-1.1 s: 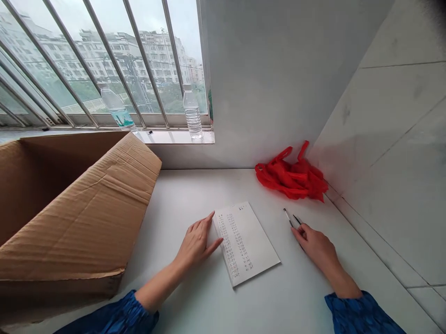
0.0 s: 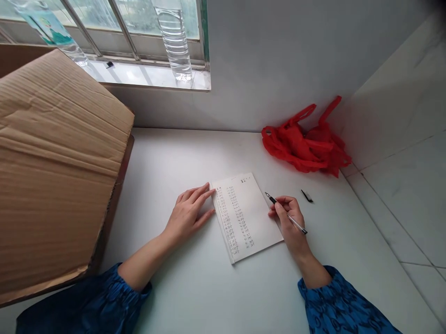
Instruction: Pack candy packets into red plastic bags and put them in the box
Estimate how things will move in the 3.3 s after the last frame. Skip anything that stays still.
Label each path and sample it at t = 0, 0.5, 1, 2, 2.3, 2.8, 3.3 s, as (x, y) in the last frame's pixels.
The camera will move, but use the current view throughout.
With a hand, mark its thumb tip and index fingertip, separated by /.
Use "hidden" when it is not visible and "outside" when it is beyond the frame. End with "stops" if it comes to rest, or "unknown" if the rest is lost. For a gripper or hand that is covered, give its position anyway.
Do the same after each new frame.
black and clear pen: (286, 213) (285, 214) (271, 184) (265, 182) stops
right hand: (277, 203)/(277, 201) (276, 203)/(275, 201) (252, 183)/(252, 185) (247, 181)/(249, 187) stops

